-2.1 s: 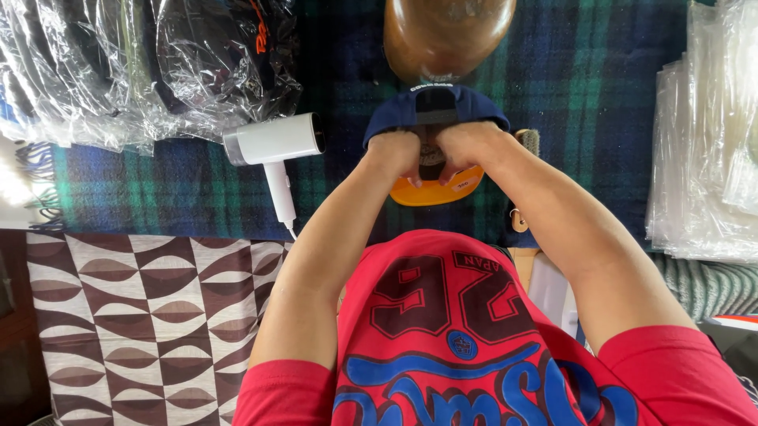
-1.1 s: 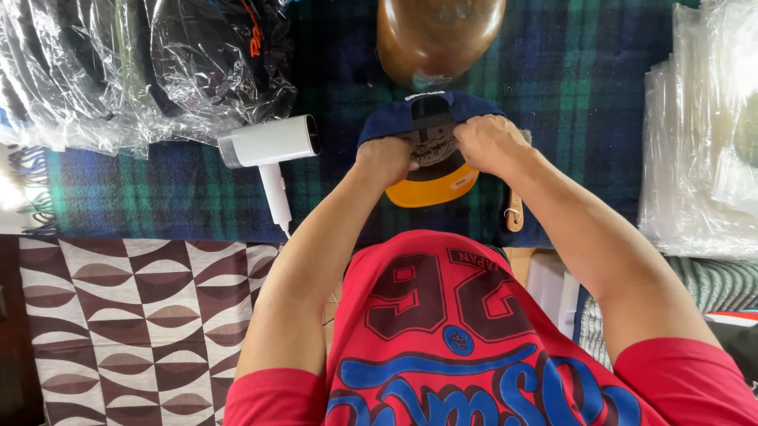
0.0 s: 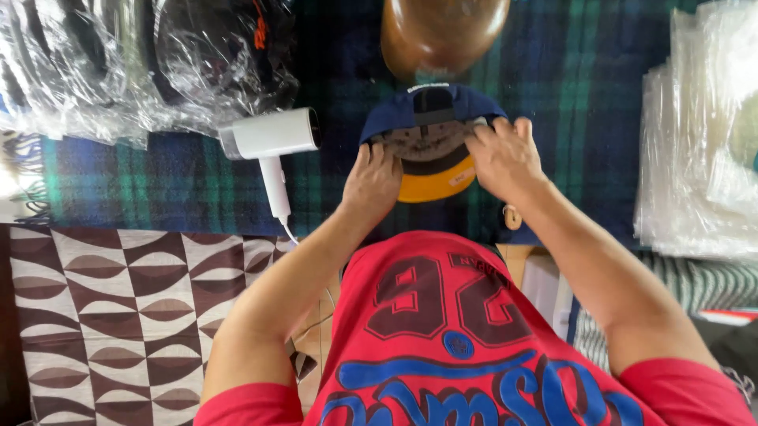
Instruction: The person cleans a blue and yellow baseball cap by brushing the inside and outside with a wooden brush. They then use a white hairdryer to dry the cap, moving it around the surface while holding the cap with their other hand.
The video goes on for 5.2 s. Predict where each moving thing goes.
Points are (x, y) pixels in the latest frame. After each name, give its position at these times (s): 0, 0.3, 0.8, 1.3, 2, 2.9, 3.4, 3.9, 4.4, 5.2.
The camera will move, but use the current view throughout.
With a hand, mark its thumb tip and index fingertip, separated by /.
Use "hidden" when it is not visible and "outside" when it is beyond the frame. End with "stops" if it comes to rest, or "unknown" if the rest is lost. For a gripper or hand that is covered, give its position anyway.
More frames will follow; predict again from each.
navy and yellow baseball cap: (431, 141) (433, 138) (434, 140) (436, 144) (462, 170) (452, 26) (451, 21) (439, 125) stops
left hand: (390, 163)/(393, 160) (401, 159)/(399, 165) (388, 154)/(382, 158) (387, 160)/(375, 146) (412, 183)/(406, 154) outside outside (374, 70)/(384, 63) (371, 70)/(377, 62) (371, 139)/(358, 116)
right hand: (477, 152)/(470, 141) (476, 145)/(478, 149) (480, 140)/(487, 142) (476, 141)/(489, 154) (485, 182)/(470, 167) outside outside (497, 103)/(498, 80) (507, 48)/(490, 41) (507, 139)/(510, 122)

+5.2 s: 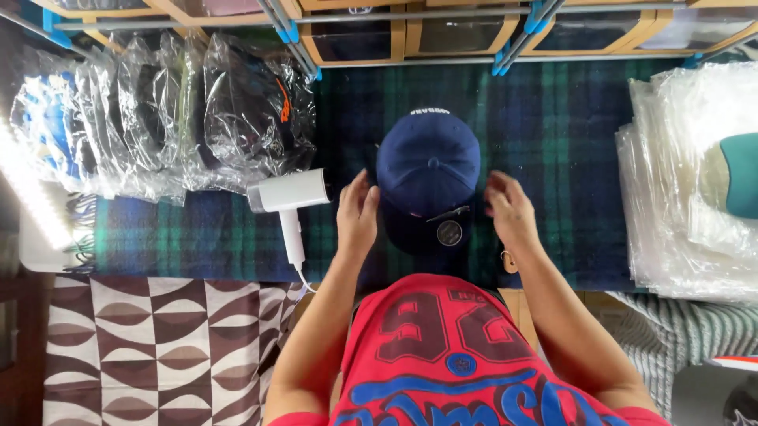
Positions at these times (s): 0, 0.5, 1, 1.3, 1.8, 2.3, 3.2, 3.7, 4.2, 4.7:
wooden brush: (508, 253) (508, 253) (508, 253) (508, 253) (508, 253) (514, 216) (487, 118) (492, 170) (508, 155) (480, 135)
left hand: (373, 190)/(362, 172) (418, 121)/(423, 109) (416, 112)/(427, 105) (417, 114)/(426, 109) (414, 110)/(420, 110) (391, 110)/(395, 106) (404, 169)/(393, 141) (399, 163)/(390, 136) (408, 166)/(402, 139) (407, 172)/(399, 142)
right hand: (492, 188)/(494, 173) (437, 121)/(438, 109) (443, 109)/(441, 114) (441, 105)/(443, 114) (460, 101)/(460, 101) (510, 234)/(521, 231) (504, 148)/(502, 128) (491, 178)/(491, 174) (507, 194)/(513, 174) (484, 192)/(488, 168)

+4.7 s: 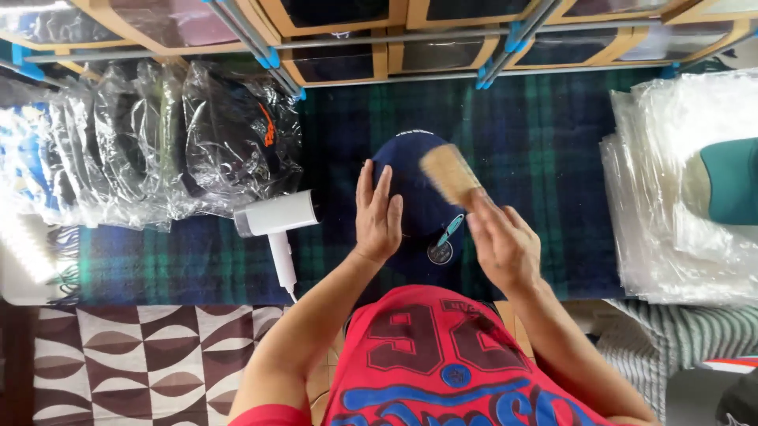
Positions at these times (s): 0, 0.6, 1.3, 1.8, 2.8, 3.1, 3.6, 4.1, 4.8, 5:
wooden brush: (462, 189) (472, 150) (416, 149) (426, 156) (490, 204) (469, 199) (489, 197) (490, 161) (404, 145) (429, 139)
left hand: (395, 199)/(385, 170) (395, 197)/(378, 168) (395, 201)/(376, 172) (397, 204)/(378, 174) (406, 129)/(407, 124) (407, 127)/(406, 123) (411, 126)/(401, 126) (376, 127)/(375, 127) (402, 161)/(389, 124) (417, 148)/(413, 123)
right hand: (473, 217)/(475, 194) (484, 165)/(482, 147) (435, 159)/(425, 145) (440, 168)/(447, 170) (493, 217)/(500, 204) (472, 217)/(477, 203) (497, 214)/(495, 213) (490, 186)/(490, 181) (424, 223)/(419, 206) (428, 218)/(424, 203)

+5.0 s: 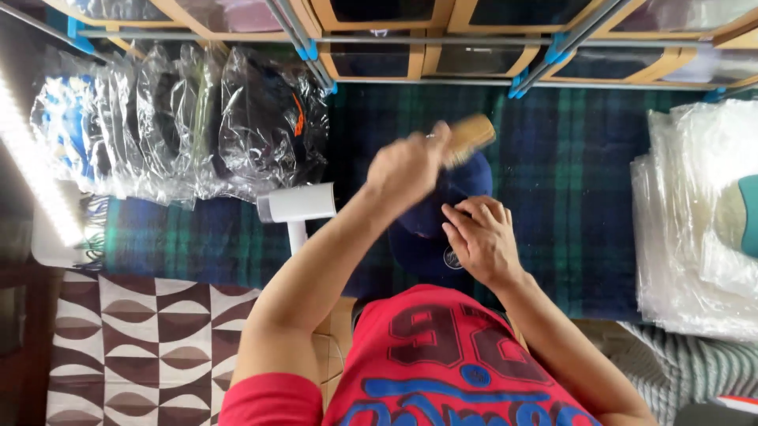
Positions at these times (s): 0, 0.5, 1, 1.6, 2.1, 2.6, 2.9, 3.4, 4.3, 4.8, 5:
wooden brush: (457, 144) (423, 128) (397, 156) (371, 197) (401, 213) (433, 173) (419, 185) (387, 191) (458, 133) (425, 191) (370, 213)
left hand: (443, 153)/(441, 127) (414, 132)/(411, 135) (389, 159)/(385, 149) (368, 209)/(361, 195) (401, 230)/(384, 204) (420, 196)/(414, 169) (416, 210)/(407, 185) (383, 211)/(368, 187) (451, 129)/(445, 140) (416, 216)/(409, 190) (369, 234)/(355, 213)
right hand: (447, 224)/(445, 208) (447, 225)/(443, 211) (470, 179)/(471, 165) (454, 143)/(450, 132) (453, 141)/(450, 131) (460, 140)/(458, 142) (469, 142)/(460, 141) (461, 140)/(455, 143) (481, 153)/(470, 148) (492, 167)/(477, 159) (498, 161)/(486, 157)

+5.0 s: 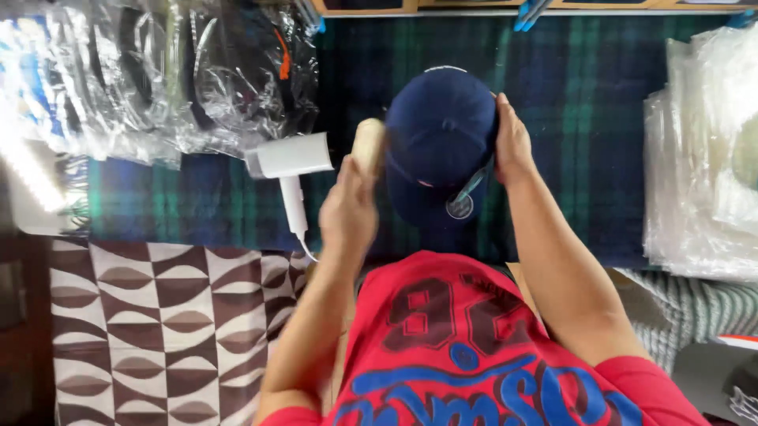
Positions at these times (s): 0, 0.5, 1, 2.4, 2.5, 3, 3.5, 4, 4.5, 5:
wooden brush: (365, 159) (360, 194) (417, 244) (505, 223) (438, 243) (452, 240) (446, 233) (505, 198) (431, 202) (473, 161)
left hand: (365, 182)/(349, 160) (362, 203)/(353, 197) (347, 225)/(366, 218) (387, 197)/(392, 202) (388, 199)/(391, 202) (390, 196)/(395, 201) (390, 198)/(392, 202) (390, 200)/(390, 195) stops
right hand: (502, 95)/(489, 94) (505, 121)/(505, 125) (431, 252)/(433, 243) (515, 233)/(527, 241) (449, 249)/(464, 252) (464, 244)/(476, 244) (460, 239)/(476, 238) (511, 207)/(530, 215) (445, 208)/(475, 213) (484, 179)/(492, 189)

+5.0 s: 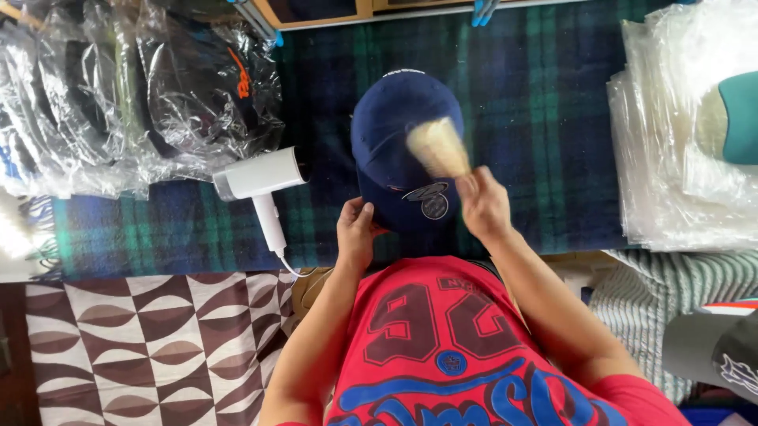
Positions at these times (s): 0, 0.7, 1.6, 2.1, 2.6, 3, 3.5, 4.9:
wooden brush: (448, 160) (440, 163) (425, 106) (470, 118) (482, 161) (477, 123) (485, 133) (529, 185)
left hand: (368, 206)/(367, 200) (369, 208)/(370, 202) (389, 159)/(371, 131) (387, 163)/(369, 132) (385, 165)/(366, 133) (387, 166)/(370, 132) (373, 172)/(354, 140) (450, 213)/(452, 199)
right hand: (459, 177)/(469, 186) (453, 185)/(460, 180) (448, 129)/(447, 101) (487, 138)/(484, 129) (492, 175)/(483, 177) (487, 130)/(482, 140) (499, 153)/(494, 156) (529, 202)/(529, 202)

